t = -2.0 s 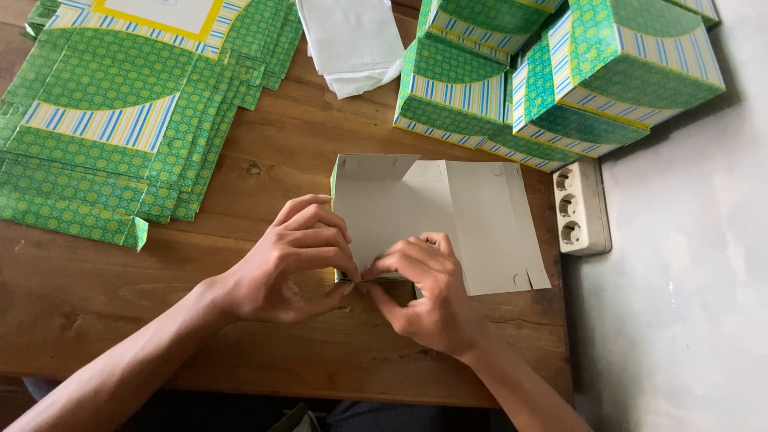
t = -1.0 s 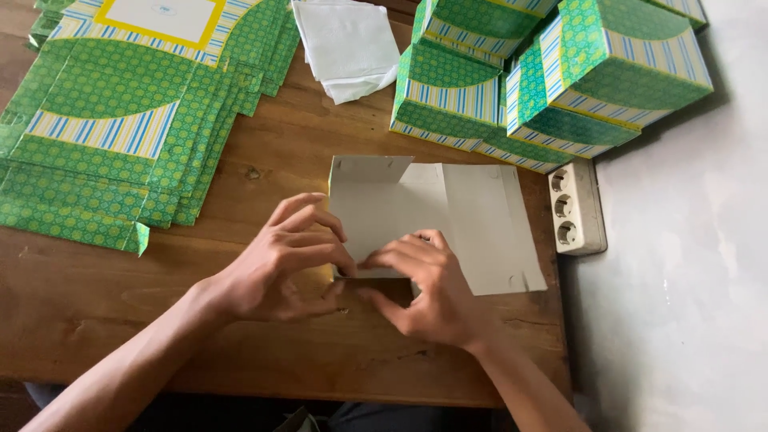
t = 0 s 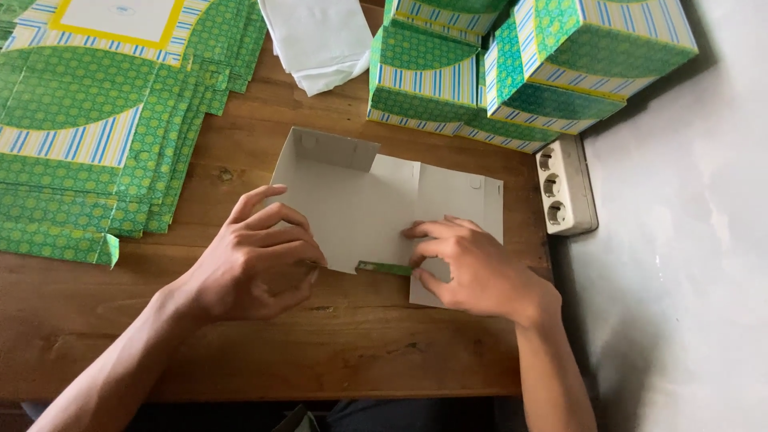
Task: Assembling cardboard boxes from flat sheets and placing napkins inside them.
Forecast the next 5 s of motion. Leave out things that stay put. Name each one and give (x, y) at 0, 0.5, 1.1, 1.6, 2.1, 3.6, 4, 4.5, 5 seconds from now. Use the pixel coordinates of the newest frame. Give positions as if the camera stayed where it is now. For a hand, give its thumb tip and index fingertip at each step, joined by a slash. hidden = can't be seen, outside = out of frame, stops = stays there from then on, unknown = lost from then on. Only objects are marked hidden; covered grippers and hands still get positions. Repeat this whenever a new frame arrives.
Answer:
green patterned cardboard box with white interior: (384, 216) (384, 218) (377, 214) (376, 210) (376, 205) (363, 206) (359, 205) stops
left hand: (319, 269)/(321, 267) (331, 286)/(335, 292) (343, 276)/(338, 278) (345, 270)/(342, 274) (348, 273)/(346, 271) (330, 277)/(343, 275) (336, 275)/(338, 273) (334, 268)/(339, 269) (337, 267)/(339, 268)
right hand: (419, 273)/(415, 271) (363, 266)/(363, 265) (351, 267)/(351, 269) (410, 290)/(358, 246) (381, 274)/(370, 257) (367, 263)/(356, 250) (374, 262)/(360, 252) (368, 265)/(351, 253) (367, 270)/(351, 262)

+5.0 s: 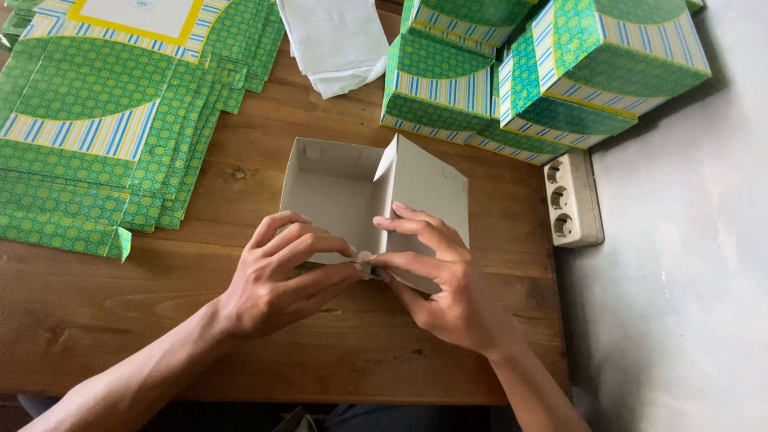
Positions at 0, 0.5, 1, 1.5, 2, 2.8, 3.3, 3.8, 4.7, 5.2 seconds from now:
green patterned cardboard box with white interior: (374, 209) (370, 211) (380, 215) (385, 217) (387, 211) (321, 267) (316, 282) (333, 225) (355, 220) (351, 221)
left hand: (352, 270)/(355, 271) (354, 270)/(360, 274) (361, 278)/(359, 273) (364, 285)/(361, 273) (366, 285)/(386, 255) (252, 195)/(273, 226) (358, 329)/(358, 283) (327, 328)/(345, 305) (335, 277)/(334, 279) (387, 279)/(374, 283)
right hand: (382, 274)/(367, 266) (379, 292)/(369, 272) (373, 280)/(374, 276) (374, 285)/(376, 281) (374, 287)/(375, 281) (418, 241)/(404, 237) (407, 273)/(401, 274) (400, 285)/(399, 285) (443, 306)/(437, 309) (410, 309)/(403, 312)

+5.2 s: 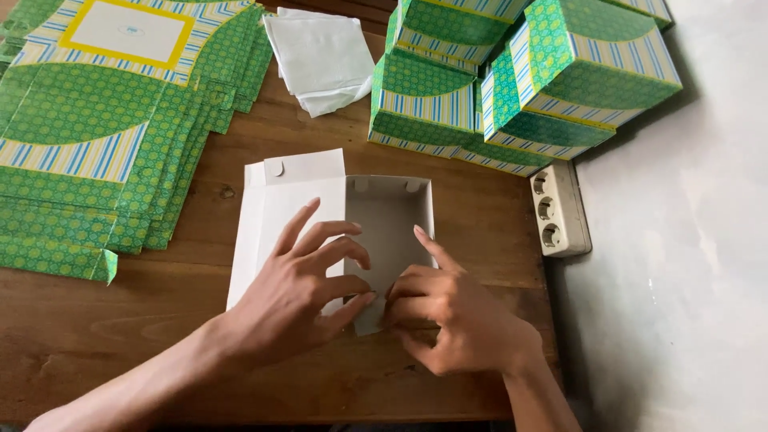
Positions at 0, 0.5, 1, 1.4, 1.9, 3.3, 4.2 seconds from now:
green patterned cardboard box with white interior: (336, 240) (341, 236) (337, 233) (323, 227) stops
left hand: (373, 297)/(361, 301) (381, 300)/(367, 303) (364, 310)/(376, 295) (357, 289)/(367, 281) (351, 278)/(366, 271) (351, 280)/(366, 276) (351, 282)/(369, 277)
right hand: (397, 327)/(391, 330) (390, 319)/(386, 326) (389, 309)/(388, 309) (374, 289)/(380, 287) (379, 290)/(379, 303) (374, 289)/(371, 297) (383, 287)/(385, 306)

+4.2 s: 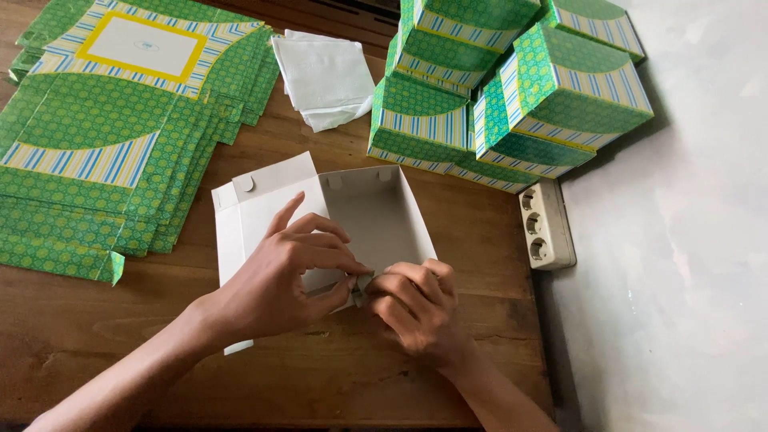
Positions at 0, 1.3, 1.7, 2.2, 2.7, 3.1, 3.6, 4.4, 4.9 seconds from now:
left hand: (351, 284)/(367, 280) (350, 289)/(367, 282) (352, 285)/(369, 283) (346, 289)/(364, 284) (344, 285)/(368, 284) (347, 288)/(371, 287) (358, 315)/(373, 263) (348, 317)/(377, 269) (355, 308)/(373, 283)
right hand: (381, 289)/(383, 307) (378, 295)/(370, 295) (378, 299)/(370, 300) (376, 298)/(364, 298) (371, 296)/(363, 299) (370, 298)/(364, 300) (368, 295)/(373, 286) (371, 308)/(374, 300) (364, 306)/(371, 301)

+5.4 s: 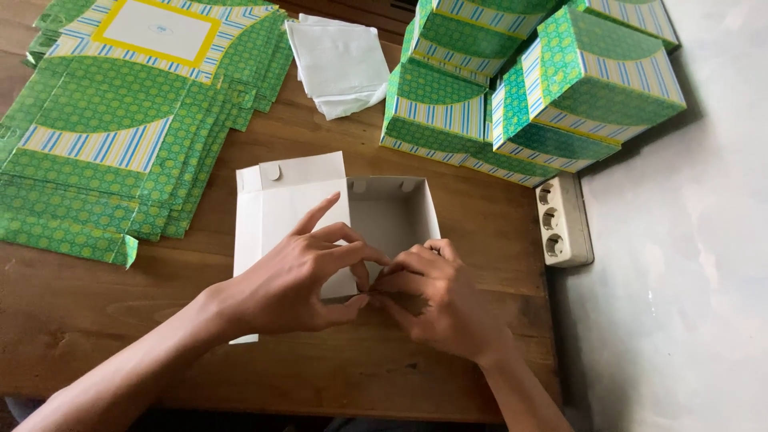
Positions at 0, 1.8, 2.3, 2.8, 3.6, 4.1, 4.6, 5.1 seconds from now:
green patterned cardboard box with white interior: (336, 233) (361, 249) (374, 249) (377, 257) (377, 223) (370, 213) (361, 224) (363, 211)
left hand: (369, 297)/(389, 264) (344, 320)/(344, 315) (326, 286)/(329, 293) (320, 233)/(340, 216) (306, 178)/(285, 113) (431, 301)/(435, 279) unknown

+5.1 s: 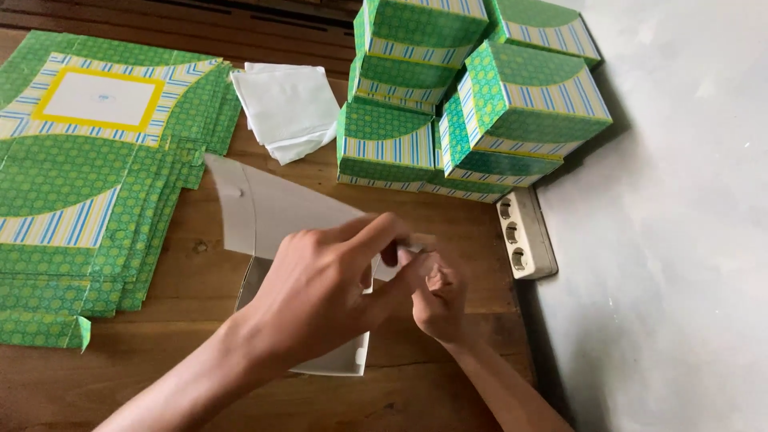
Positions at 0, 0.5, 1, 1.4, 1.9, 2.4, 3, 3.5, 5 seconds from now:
green patterned cardboard box with white interior: (306, 264) (299, 272) (293, 279) (292, 280) (292, 281) (293, 283) (295, 282) (292, 288) (286, 282)
left hand: (419, 265)/(410, 250) (361, 290)/(340, 278) (355, 294)/(343, 285) (369, 306)/(345, 285) (368, 305)/(345, 285) (368, 305)/(344, 290) (371, 309)/(352, 298) (375, 321)/(355, 298) (364, 303)/(349, 283)
right hand: (412, 262)/(429, 288) (404, 271)/(392, 255) (406, 280)/(404, 271) (395, 294)/(389, 292) (393, 293)/(392, 291) (391, 294)/(395, 297) (391, 296)/(400, 304) (395, 304)/(394, 303) (378, 298)/(373, 294)

